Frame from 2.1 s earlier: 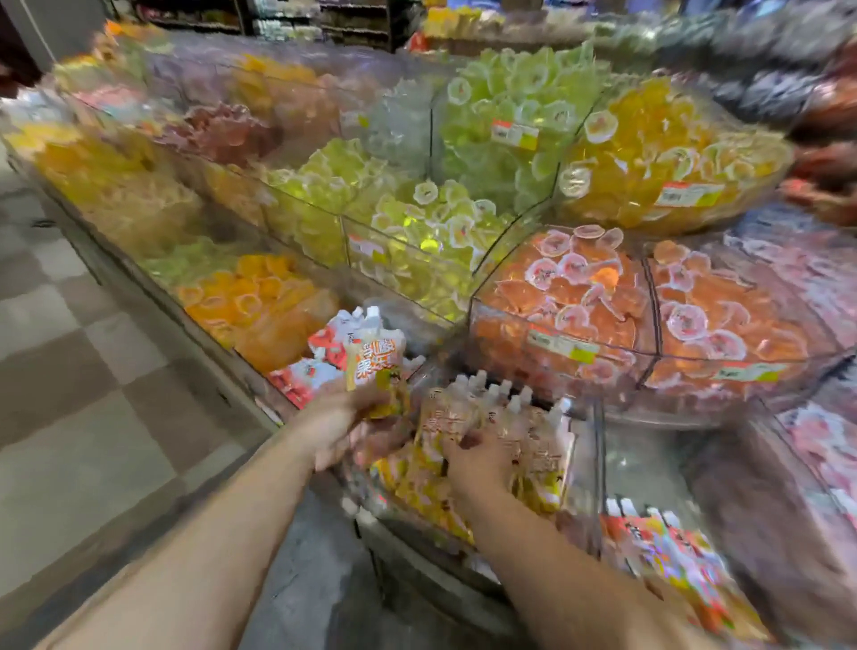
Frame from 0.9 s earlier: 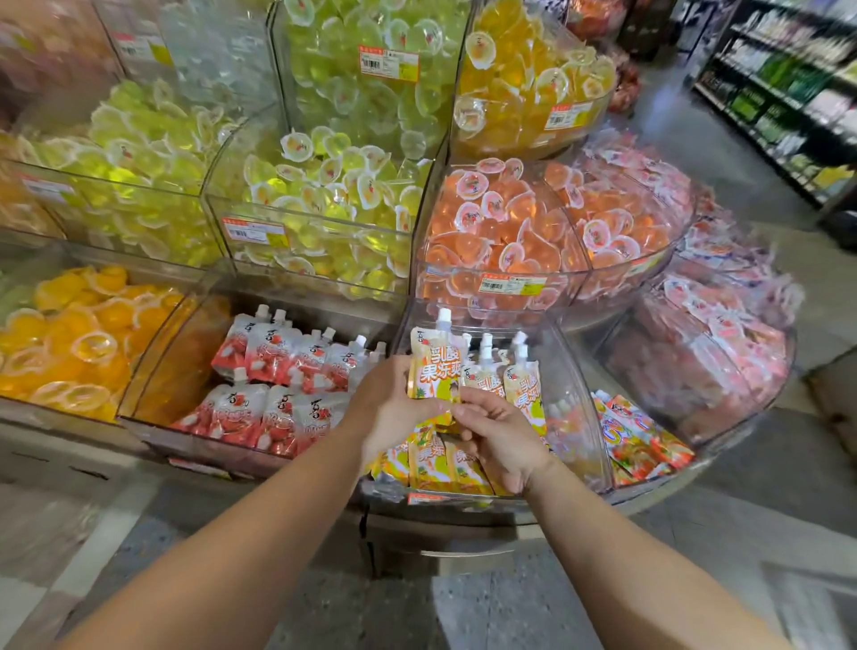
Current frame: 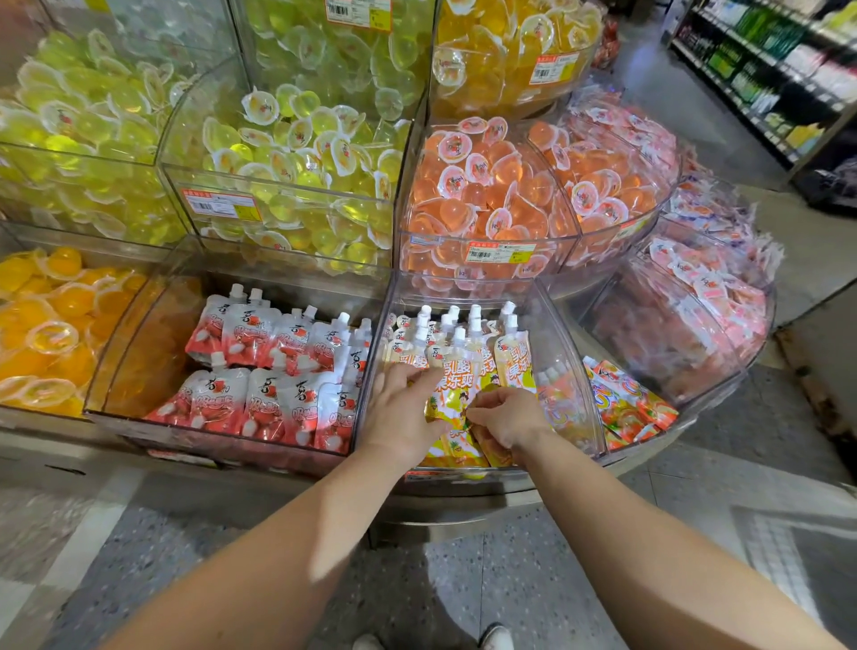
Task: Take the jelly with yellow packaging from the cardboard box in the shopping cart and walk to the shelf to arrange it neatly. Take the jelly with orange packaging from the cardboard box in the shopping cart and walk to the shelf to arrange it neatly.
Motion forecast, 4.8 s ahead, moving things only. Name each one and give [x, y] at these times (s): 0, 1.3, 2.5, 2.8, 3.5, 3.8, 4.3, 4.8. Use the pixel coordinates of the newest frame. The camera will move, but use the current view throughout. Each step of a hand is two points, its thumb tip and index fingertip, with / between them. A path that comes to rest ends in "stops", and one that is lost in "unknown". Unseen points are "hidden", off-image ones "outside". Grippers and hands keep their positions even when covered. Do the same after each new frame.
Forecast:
yellow jelly pouch: [455, 383] [534, 436] hidden hidden hidden hidden hidden hidden
left hand: [448, 417]/[440, 359] [741, 502]/[673, 430] outside outside outside outside outside outside
right hand: [464, 413]/[468, 415] [748, 508]/[740, 460] outside outside outside outside outside outside

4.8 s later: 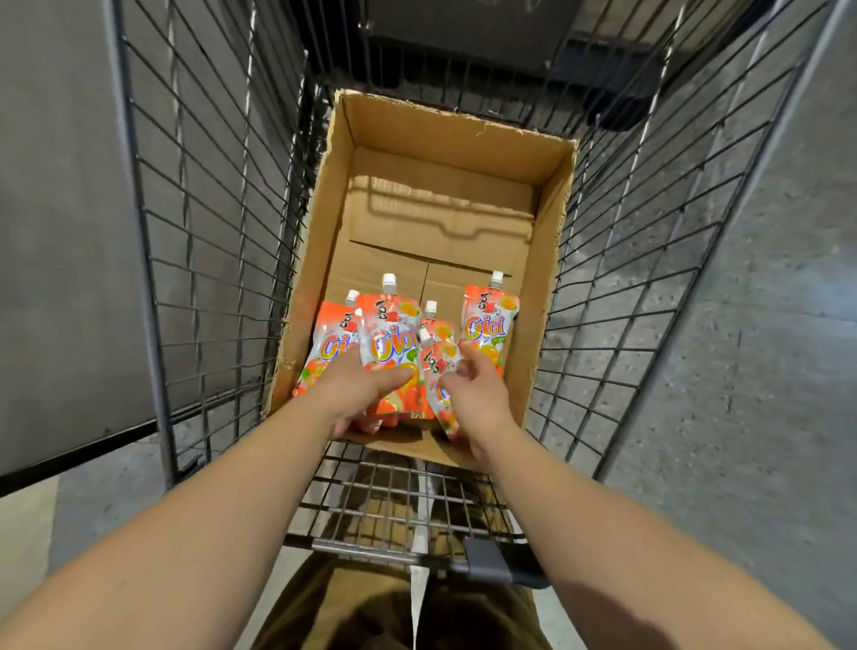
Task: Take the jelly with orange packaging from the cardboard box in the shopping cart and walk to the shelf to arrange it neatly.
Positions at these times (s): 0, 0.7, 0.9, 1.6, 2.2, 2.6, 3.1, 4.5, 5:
orange jelly pouch: [390, 344] [381, 353] [374, 334] hidden hidden hidden hidden hidden hidden
orange jelly pouch: [487, 326] [477, 312] [462, 318] hidden hidden hidden hidden outside outside
left hand: [415, 374]/[405, 366] [394, 394]/[393, 365] [393, 385]/[396, 352] unknown
right hand: [440, 377]/[459, 348] [460, 368]/[463, 341] [436, 393]/[443, 349] unknown

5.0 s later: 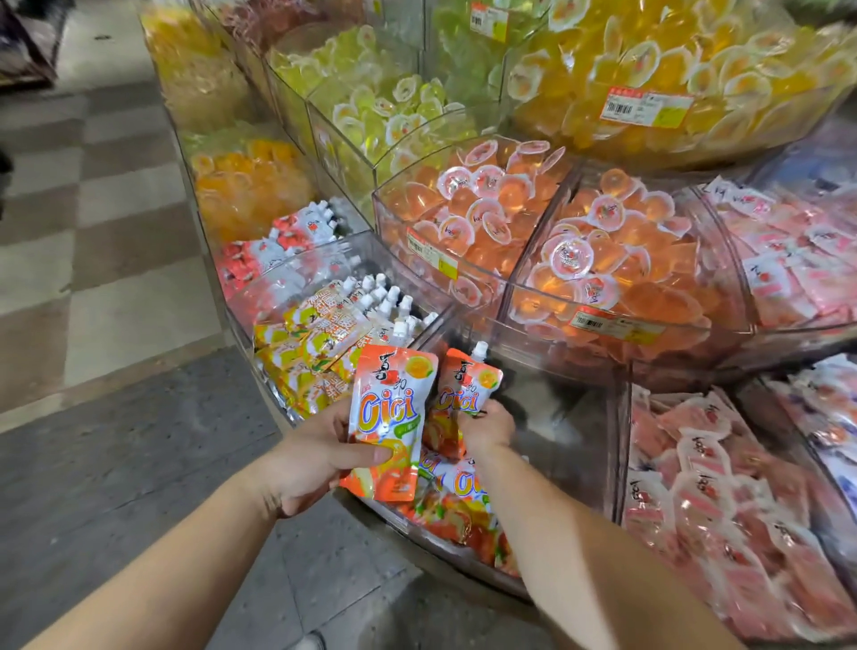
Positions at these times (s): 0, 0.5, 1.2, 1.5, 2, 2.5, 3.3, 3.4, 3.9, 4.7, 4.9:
orange jelly pouch: [390, 420] [459, 414] [485, 415] [486, 413] [485, 397] stops
left hand: [395, 470]/[403, 420] [468, 445]/[463, 419] [438, 459]/[436, 425] [439, 452]/[436, 416] [567, 501]/[558, 436] unknown
right hand: [456, 411]/[458, 407] [472, 411]/[464, 409] [491, 428]/[502, 415] [503, 434]/[514, 425] [595, 509]/[613, 486] unknown

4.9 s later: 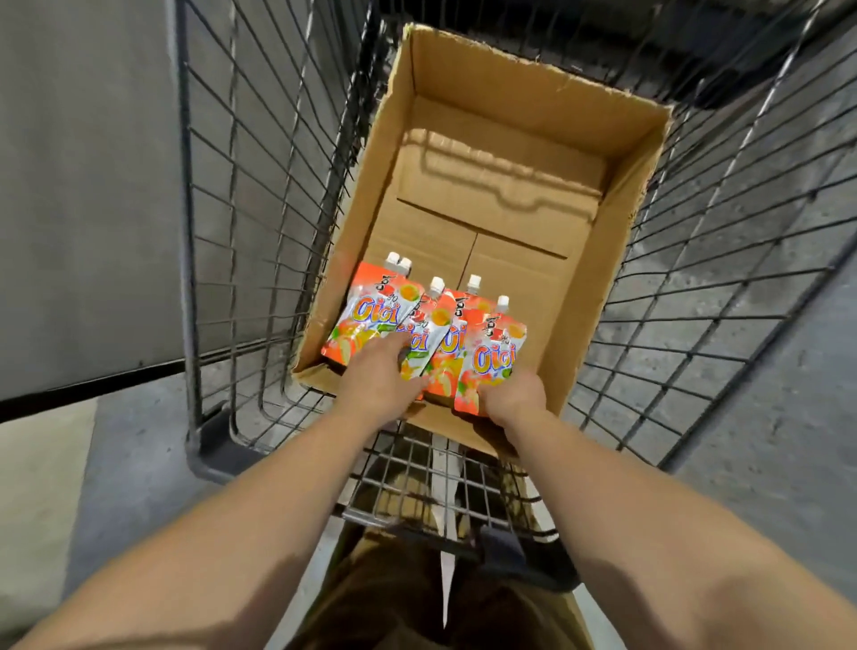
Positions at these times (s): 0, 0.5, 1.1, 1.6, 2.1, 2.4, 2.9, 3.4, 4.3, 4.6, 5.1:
orange jelly pouch: [490, 362] [410, 332] [411, 333] [352, 386] outside outside outside outside outside outside outside
orange jelly pouch: [455, 338] [459, 340] [486, 335] [458, 359] outside hidden hidden outside outside outside outside
left hand: [429, 380]/[406, 332] [420, 357]/[409, 343] [414, 358]/[409, 344] [396, 485]/[385, 390] unknown
right hand: [479, 384]/[491, 376] [452, 369]/[458, 345] [463, 366]/[469, 355] [420, 481]/[421, 399] unknown

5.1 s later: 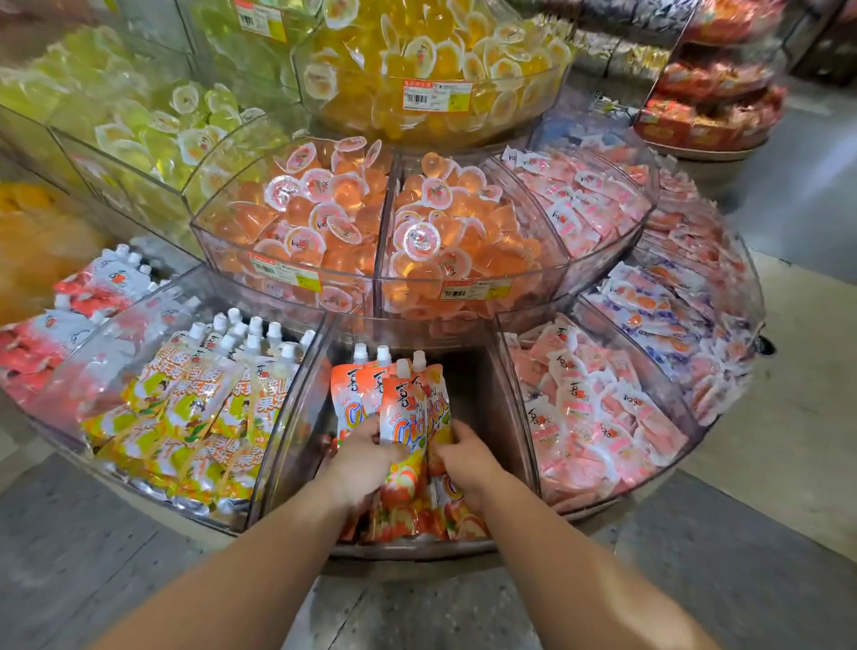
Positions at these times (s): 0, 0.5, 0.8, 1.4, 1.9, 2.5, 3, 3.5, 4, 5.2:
orange jelly pouch: [403, 425] [436, 419] [442, 423] [443, 417] [438, 410] [440, 414] [437, 413] [449, 401] [450, 401] [445, 412]
orange jelly pouch: [434, 407] [417, 385] [417, 385] [402, 397] [407, 396] [408, 397] [407, 396] [411, 402] [409, 401] [409, 414]
left hand: [410, 454]/[408, 428] [431, 439]/[427, 431] [434, 436]/[429, 426] [420, 429]/[409, 420] [412, 426]/[423, 425] [418, 429]/[414, 411] [413, 436]/[410, 412] [412, 423]/[410, 411] [399, 414]/[406, 404] [412, 485]/[421, 444]
right hand: [424, 447]/[431, 424] [433, 470]/[455, 444] [433, 466]/[459, 448] [466, 434]/[477, 410] [439, 446]/[473, 387] [445, 454]/[448, 432] [444, 465]/[446, 425] [447, 443]/[451, 406] [451, 449]/[462, 405] [452, 476]/[444, 457]

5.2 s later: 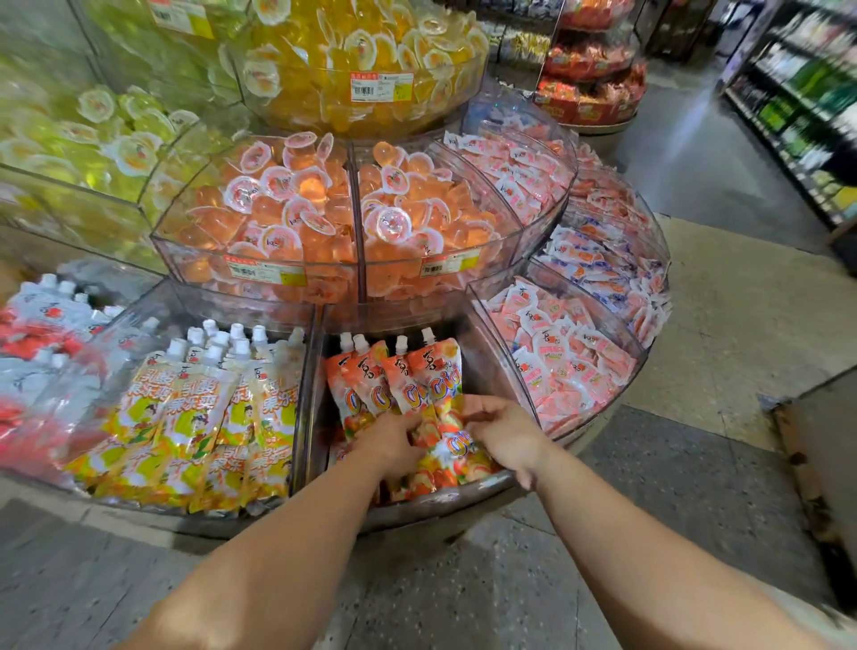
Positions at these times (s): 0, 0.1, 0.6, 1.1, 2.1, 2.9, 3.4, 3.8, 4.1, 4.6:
left hand: [424, 449]/[423, 413] [429, 444]/[416, 404] [707, 431]/[649, 387] outside outside outside outside outside outside outside
right hand: [463, 429]/[451, 415] [468, 428]/[460, 406] [716, 436]/[698, 403] outside outside outside outside outside outside outside

